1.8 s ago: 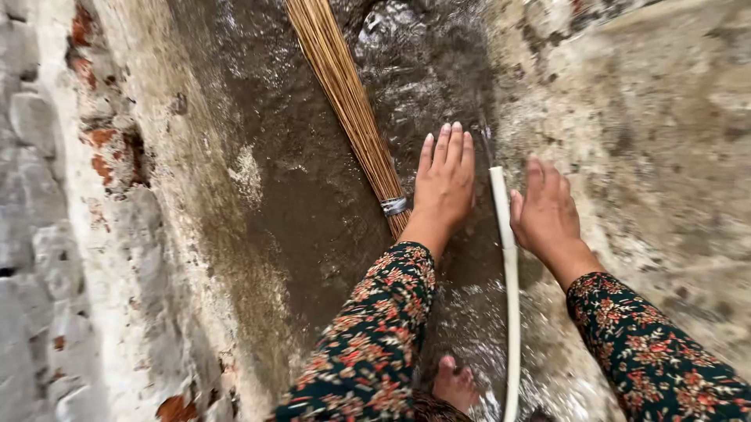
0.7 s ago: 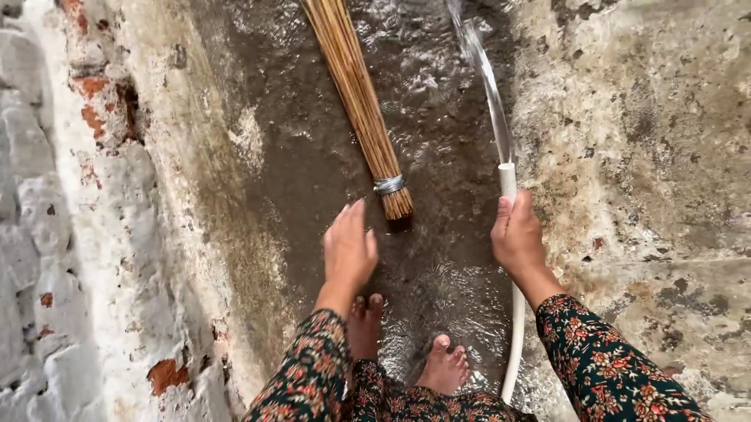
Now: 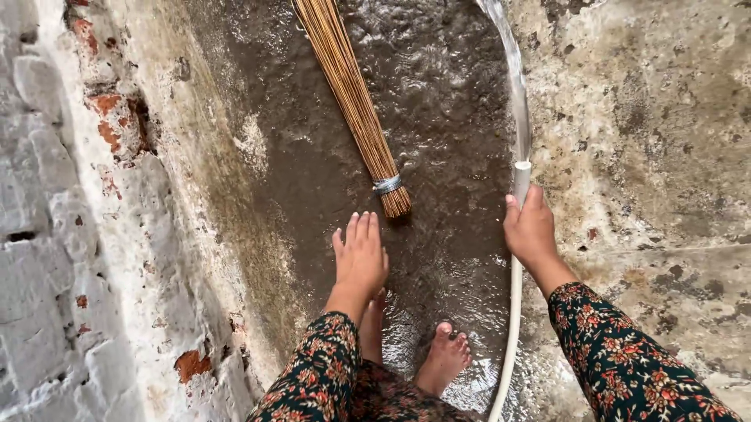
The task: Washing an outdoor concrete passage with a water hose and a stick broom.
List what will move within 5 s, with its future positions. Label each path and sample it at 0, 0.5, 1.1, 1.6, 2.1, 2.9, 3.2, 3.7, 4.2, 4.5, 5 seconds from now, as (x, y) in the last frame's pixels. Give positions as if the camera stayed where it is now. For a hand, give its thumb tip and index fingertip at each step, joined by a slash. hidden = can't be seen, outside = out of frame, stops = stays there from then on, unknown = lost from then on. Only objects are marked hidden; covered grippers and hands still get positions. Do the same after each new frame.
stick broom: (338, 64) (338, 64) (338, 64) (352, 86) (363, 101) (375, 99) (369, 84) (444, 91) (576, 117) (599, 133) (647, 133)
white water hose: (516, 275) (513, 265) (538, 168) (528, 209) (556, 228) (604, 228) (660, 172) (615, 161) (591, 166) (582, 182) (570, 203)
left hand: (382, 251)/(370, 213) (388, 247)/(373, 212) (402, 140)/(348, 109) (392, 130)/(352, 90) (390, 130)/(347, 92) (390, 131)/(349, 89) (388, 129)/(349, 86) (427, 136)/(394, 79) (563, 142)/(541, 75) (586, 122)/(547, 68) (581, 197)/(561, 183)
right hand: (510, 197)/(523, 192) (511, 191)/(522, 187) (541, 172)/(568, 145) (559, 121)/(584, 87) (610, 136)/(620, 121) (668, 163)/(686, 147) (665, 162)/(684, 143) (612, 156)/(632, 131) (570, 148)/(564, 127) (611, 143)/(622, 102) (593, 165)/(681, 96)

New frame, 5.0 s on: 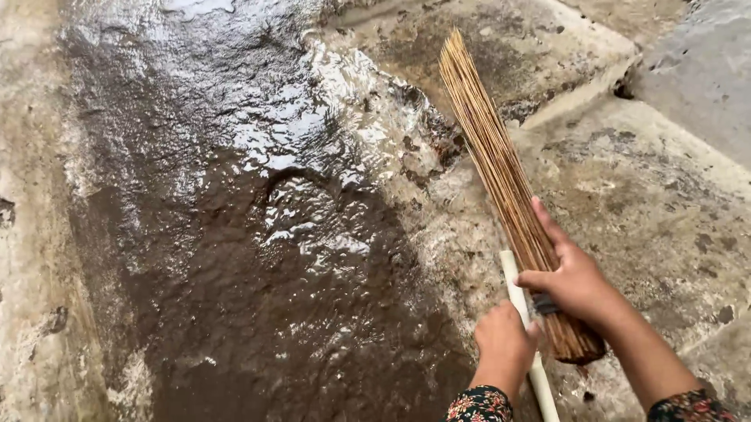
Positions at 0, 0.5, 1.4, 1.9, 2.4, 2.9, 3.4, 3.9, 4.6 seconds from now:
stick broom: (513, 199) (556, 188) (529, 172) (525, 175) (577, 160) (595, 148) (535, 152) (539, 171) (437, 189)
white water hose: (528, 334) (513, 326) (520, 319) (511, 350) (551, 356) (552, 358) (550, 364) (541, 357) (491, 349)
left hand: (537, 325)/(509, 318) (521, 325)/(506, 321) (531, 339)/(494, 260) (513, 287)/(491, 246) (568, 296)/(565, 253) (572, 300)/(570, 257) (575, 304)/(572, 258) (557, 301)/(553, 256) (488, 301)/(475, 261)
right hand: (516, 277)/(542, 195) (558, 257)/(579, 187) (542, 247)/(537, 173) (537, 255)/(537, 179) (576, 237)/(587, 166) (586, 220)/(600, 152) (583, 238)/(567, 179) (548, 226)/(561, 170) (492, 252)/(474, 198)

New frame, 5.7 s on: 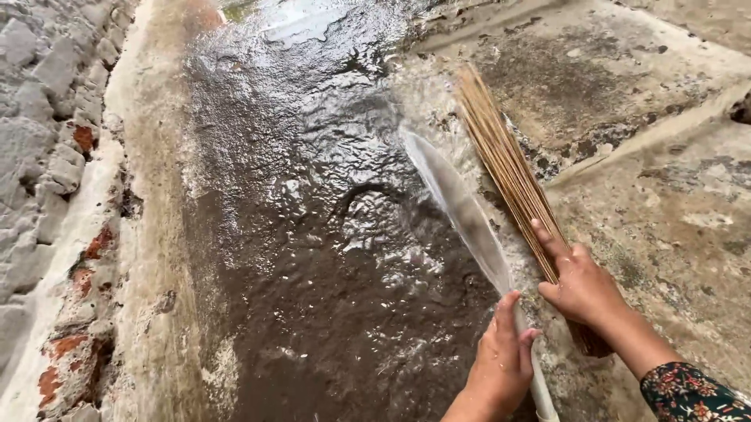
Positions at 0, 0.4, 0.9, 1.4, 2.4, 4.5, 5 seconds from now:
stick broom: (526, 205) (459, 233) (476, 228) (449, 227) (436, 238) (357, 231) (351, 242)
white water hose: (535, 373) (525, 374) (493, 374) (476, 380) hidden (422, 354) (426, 337)
left hand: (530, 333)/(511, 290) (518, 334)/(502, 294) (483, 334)/(462, 298) (459, 335)/(442, 301) unknown
right hand: (544, 288)/(537, 220) (524, 314)/(506, 271) (502, 302)/(499, 244) (501, 310)/(481, 260) (471, 311)/(464, 273) (420, 279)/(360, 248) (397, 292)/(350, 254)

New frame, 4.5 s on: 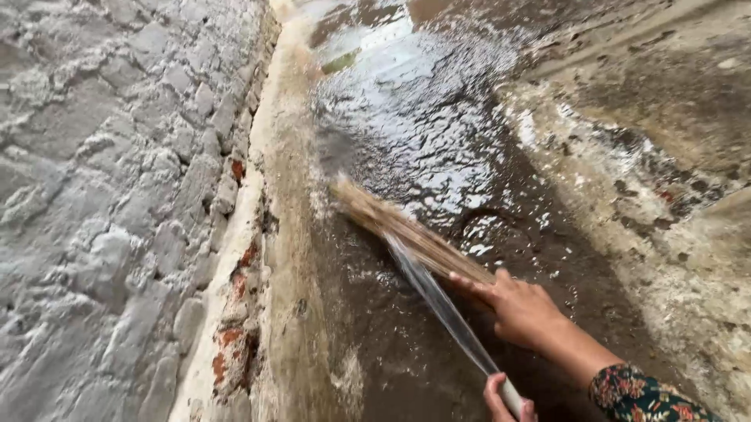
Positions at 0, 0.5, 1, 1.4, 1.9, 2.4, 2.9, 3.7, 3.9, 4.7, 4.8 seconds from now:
stick broom: (446, 260) (439, 271) (440, 265) (546, 281) outside outside outside outside outside outside outside
white water hose: (512, 399) (519, 379) outside outside outside outside outside outside outside outside outside
left hand: (526, 396)/(502, 382) (530, 393)/(497, 357) (519, 401)/(488, 359) (540, 385)/(533, 374) outside/(621, 362) outside outside outside outside outside outside
right hand: (514, 314)/(449, 277) (487, 325)/(438, 282) (497, 323)/(444, 281) (592, 398)/(560, 327) outside outside outside outside outside outside outside

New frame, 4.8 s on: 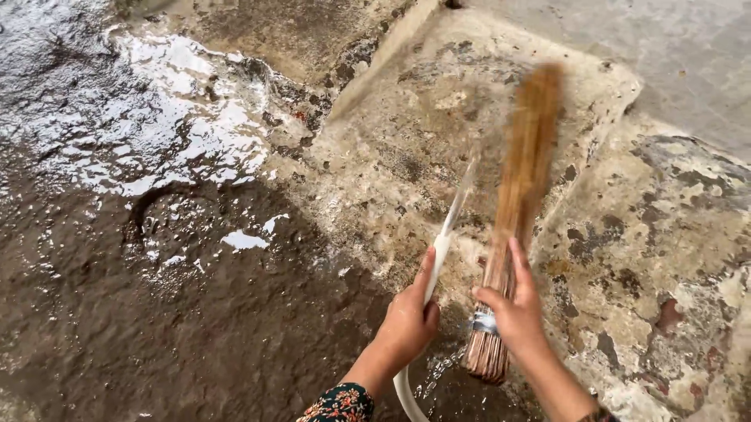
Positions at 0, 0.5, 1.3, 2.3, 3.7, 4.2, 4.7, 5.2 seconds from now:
stick broom: (514, 223) (538, 248) (567, 299) (644, 303) outside outside outside (665, 258)
white water hose: (417, 326) (429, 312) (484, 311) (462, 339) (516, 419) outside outside (455, 374)
left hand: (430, 307)/(426, 249) (440, 308)/(439, 251) (472, 329)/(493, 279) (493, 319)/(516, 265) (615, 345)/(701, 332) (651, 368)/(746, 372) (627, 351)/(712, 344) (511, 293)/(532, 239)
right hand: (475, 294)/(511, 238) (489, 316)/(530, 262) (517, 374)/(552, 334) (557, 358)/(615, 331) outside outside outside (575, 315)/(640, 287)

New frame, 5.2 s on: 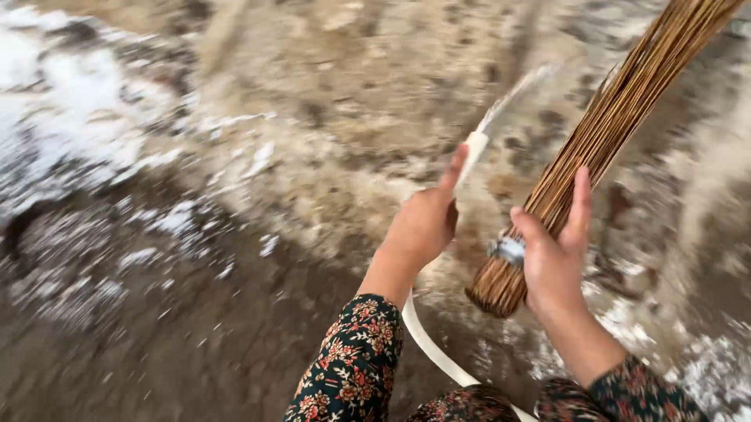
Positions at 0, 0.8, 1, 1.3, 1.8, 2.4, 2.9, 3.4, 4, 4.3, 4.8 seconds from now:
stick broom: (604, 129) (360, 142) (340, 147) (307, 154) (234, 184) (199, 193) (181, 215) (187, 222) (197, 199) (183, 208) (185, 207)
white water hose: (410, 307) (340, 312) (330, 315) (322, 317) (312, 336) (299, 338) (303, 339) (310, 341) (328, 324) (322, 327) (301, 320)
left hand: (454, 210)/(463, 145) (333, 249)/(286, 203) (317, 252)/(266, 214) (304, 258)/(253, 225) (279, 281)/(222, 261) (265, 295)/(210, 285) (264, 291)/(213, 283) (267, 288)/(215, 281) (279, 270)/(226, 264) (273, 270)/(219, 265) (270, 274)/(214, 268)
right hand: (520, 217)/(584, 169) (383, 232)/(370, 165) (373, 237)/(353, 176) (362, 246)/(333, 196) (311, 247)/(260, 212) (298, 251)/(241, 221) (272, 260)/(225, 244) (272, 268)/(231, 247) (318, 248)/(257, 232) (296, 251)/(243, 242) (286, 255)/(225, 238)

